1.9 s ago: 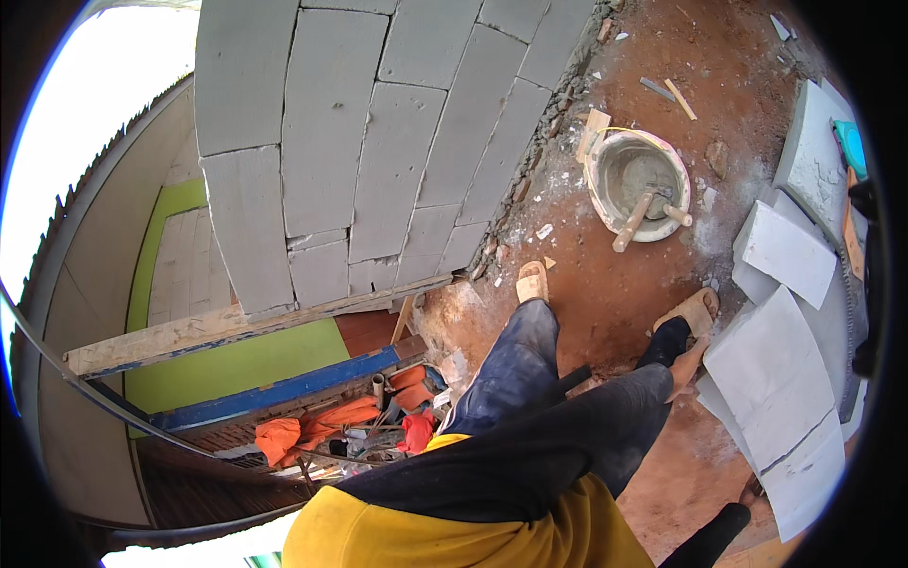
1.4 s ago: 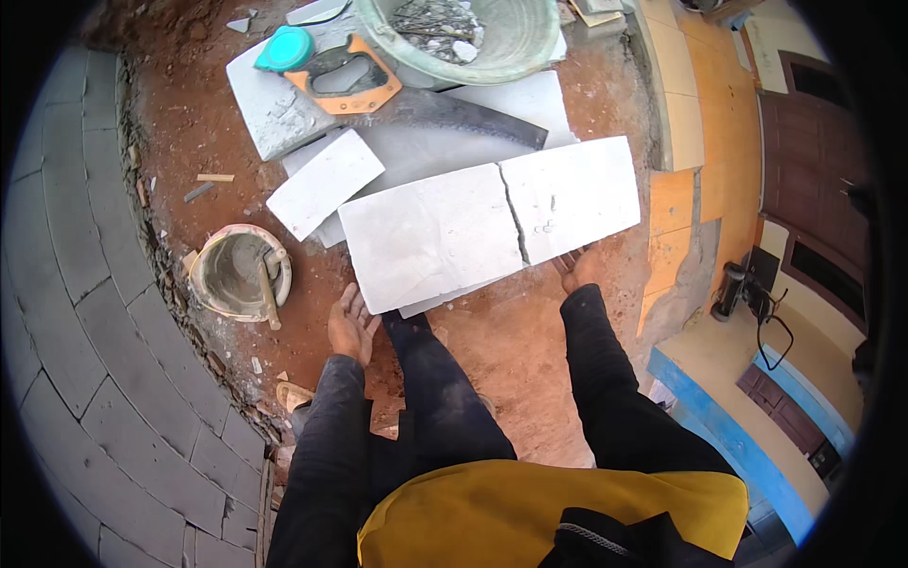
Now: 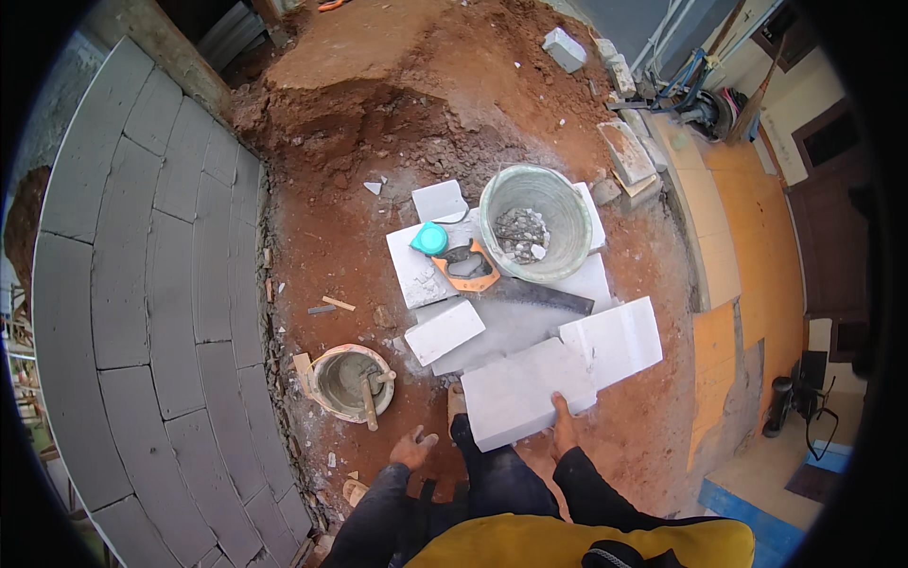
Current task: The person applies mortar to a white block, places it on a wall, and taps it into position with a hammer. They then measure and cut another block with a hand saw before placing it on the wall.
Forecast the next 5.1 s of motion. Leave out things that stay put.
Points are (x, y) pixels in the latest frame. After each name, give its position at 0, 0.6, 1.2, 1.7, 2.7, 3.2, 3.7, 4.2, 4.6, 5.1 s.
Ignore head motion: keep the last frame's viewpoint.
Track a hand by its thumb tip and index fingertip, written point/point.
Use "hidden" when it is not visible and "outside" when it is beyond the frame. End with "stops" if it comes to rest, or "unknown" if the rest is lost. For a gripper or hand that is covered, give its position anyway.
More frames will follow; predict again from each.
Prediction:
white block piece, plain face: (525, 393) (526, 392) (506, 402) (558, 399) (485, 388) (484, 380) (498, 367) (498, 346) stops
white block piece with banded face: (614, 342) (614, 342) (614, 342) (614, 342) (614, 342) (607, 341) (606, 346) (605, 362) (588, 399) (518, 391)
left hand: (439, 438)/(418, 426) (497, 443)/(519, 401) (459, 405)/(471, 363) (510, 363)/(498, 336) (439, 407)/(433, 400) (438, 413)/(414, 410) (467, 410)/(438, 393) (494, 480)/(475, 468) (578, 427)/(559, 422) (497, 407)/(480, 381)
right hand: (557, 394)/(564, 393) (535, 397)/(551, 411) (546, 420)/(524, 408) (577, 421)/(562, 412) (519, 400)/(507, 401) (645, 347)/(632, 348) (636, 368)/(642, 370) (622, 403)/(609, 396) (583, 456)/(548, 455) (545, 416)/(522, 415)

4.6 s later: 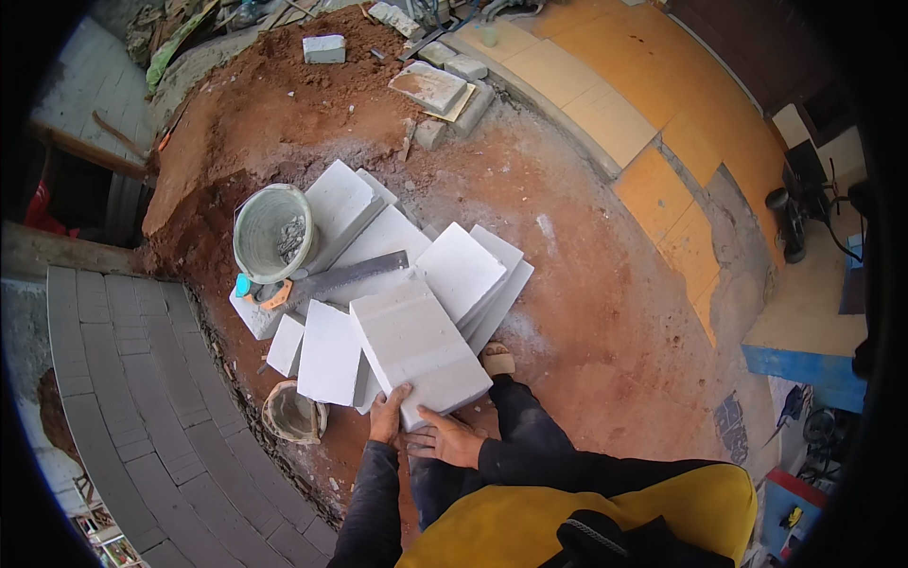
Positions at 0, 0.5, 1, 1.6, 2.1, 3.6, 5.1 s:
white block piece with banded face: (420, 349) (357, 368) (366, 360) (368, 361) (333, 362) stops
teal and pink tape measure: (243, 285) (243, 285) (243, 285) (236, 308) (319, 441) (277, 396) (273, 382)
left hand: (402, 384)/(403, 383) (316, 389)/(322, 371) (260, 307)/(253, 293) (236, 303)/(230, 298) (306, 446)/(318, 434) (290, 375)/(296, 378) (289, 364)/(292, 369)
right hand: (422, 413)/(412, 420) (385, 382)/(390, 387) (364, 391)/(393, 390) (399, 351)/(423, 331) (327, 446)/(332, 429) (344, 316)/(356, 305) (361, 291)/(366, 288)

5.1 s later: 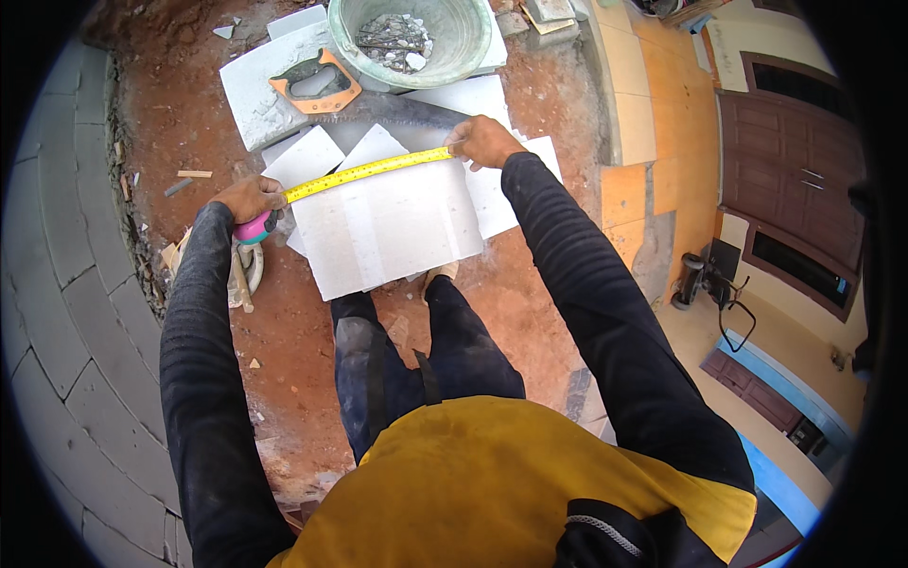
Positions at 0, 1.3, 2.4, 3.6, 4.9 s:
teal and pink tape measure: (255, 226) (259, 226) (272, 286) (292, 334) (546, 189)
left hand: (282, 201)/(280, 208) (284, 200)/(285, 207) (293, 251)/(292, 253) (316, 312)/(313, 319) (336, 252)/(299, 243)
right hand: (453, 150)/(452, 148) (459, 150)/(461, 148) (468, 198)/(467, 191) (478, 277)/(478, 274) (460, 126)/(474, 105)

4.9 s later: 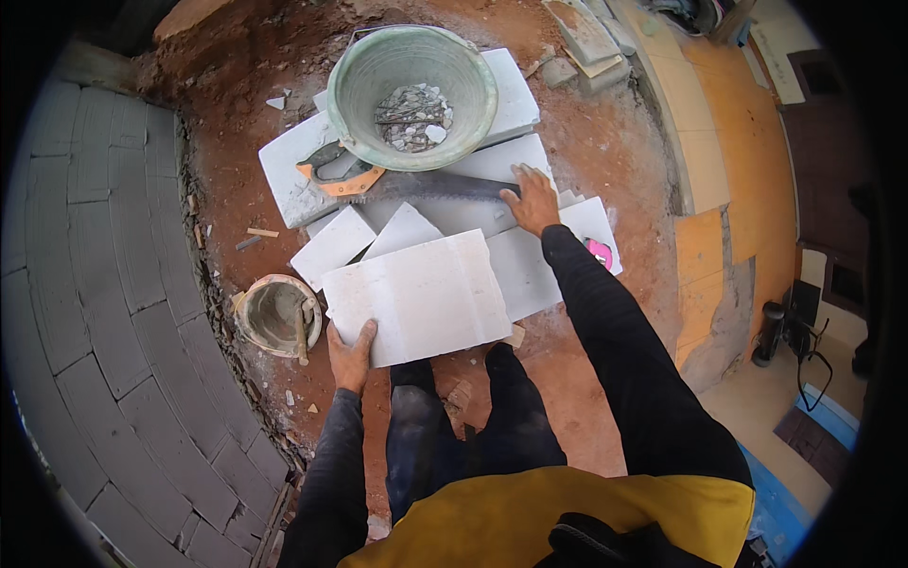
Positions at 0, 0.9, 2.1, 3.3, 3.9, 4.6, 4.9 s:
white block piece with banded face: (416, 297) (470, 334) (419, 271) (440, 292) (428, 298) (429, 293) (425, 289)
hand saw with orange handle: (404, 183) (604, 321) (639, 446) (533, 375) (527, 369) (522, 354) (520, 347)
left hand: (370, 325)/(341, 313) (445, 409)/(436, 362) (372, 302)/(342, 285) (467, 221)/(453, 214) stops
right hand: (502, 195)/(516, 169) (653, 298)/(653, 295) (592, 488)/(621, 454) (529, 440)/(544, 410) (534, 435)/(548, 404) stops

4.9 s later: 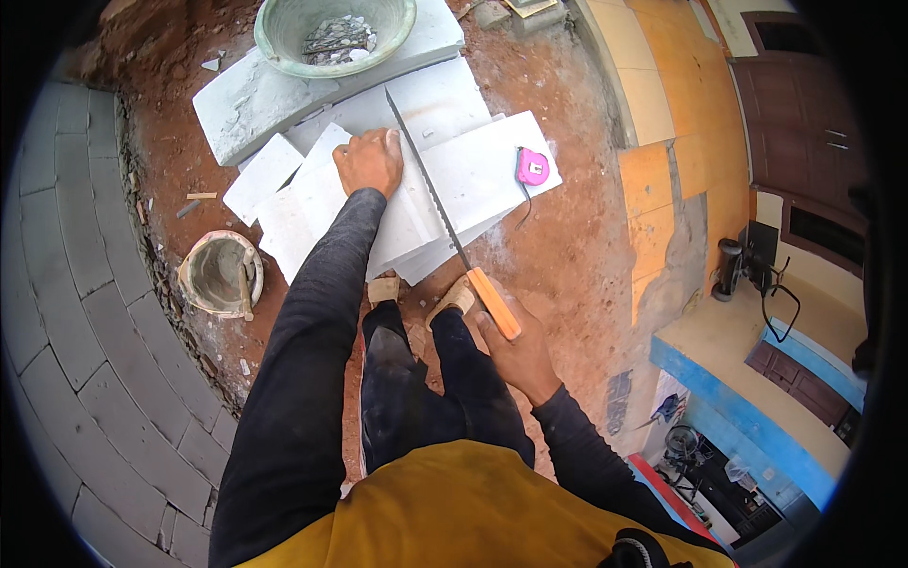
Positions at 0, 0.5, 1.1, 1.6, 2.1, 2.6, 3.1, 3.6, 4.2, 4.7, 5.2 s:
hand saw with orange handle: (451, 227) (459, 246) (458, 262) (454, 250) (463, 283) (453, 247) (454, 249) (461, 283) (441, 249) (449, 281) (443, 244)
left hand: (392, 133)/(383, 136) (388, 132)/(377, 133) (384, 129)/(372, 131) (383, 126)/(371, 129) (383, 126)/(371, 128) (385, 129)/(373, 131) (382, 130)/(369, 131) (379, 127)/(365, 129) (381, 131)/(370, 136) stops
right hand: (491, 339)/(498, 306) (489, 337)/(495, 304) (488, 348)/(493, 318) (487, 347)/(491, 314) (493, 366)/(500, 336) (483, 343)/(490, 312) (482, 344)/(489, 311) (487, 363)/(497, 333) (467, 347)/(476, 316) stops

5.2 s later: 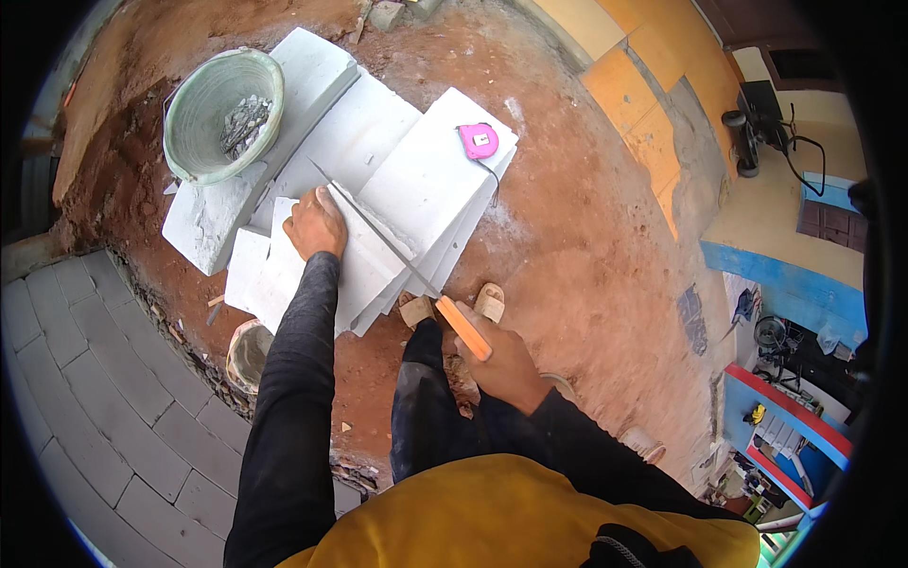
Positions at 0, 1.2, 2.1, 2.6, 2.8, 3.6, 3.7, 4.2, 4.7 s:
hand saw with orange handle: (407, 264) (386, 241) (422, 283) (390, 245) (420, 275) (448, 299) (440, 292) (429, 278) (426, 273)
left hand: (323, 190)/(319, 194) (318, 194)/(316, 198) (317, 195)/(312, 199) (318, 193)/(313, 199) (318, 190)/(315, 193) (312, 185)/(307, 188) (313, 185)/(307, 188) (310, 184)/(300, 185) (305, 185)/(295, 186)
right hand: (471, 353)/(471, 316) (456, 350)/(449, 303) (461, 351)/(461, 307) (456, 346)/(452, 302) (477, 355)/(471, 310) (498, 362)/(493, 322) (490, 356)/(484, 316) (489, 354)/(484, 319) (482, 351)/(478, 313)

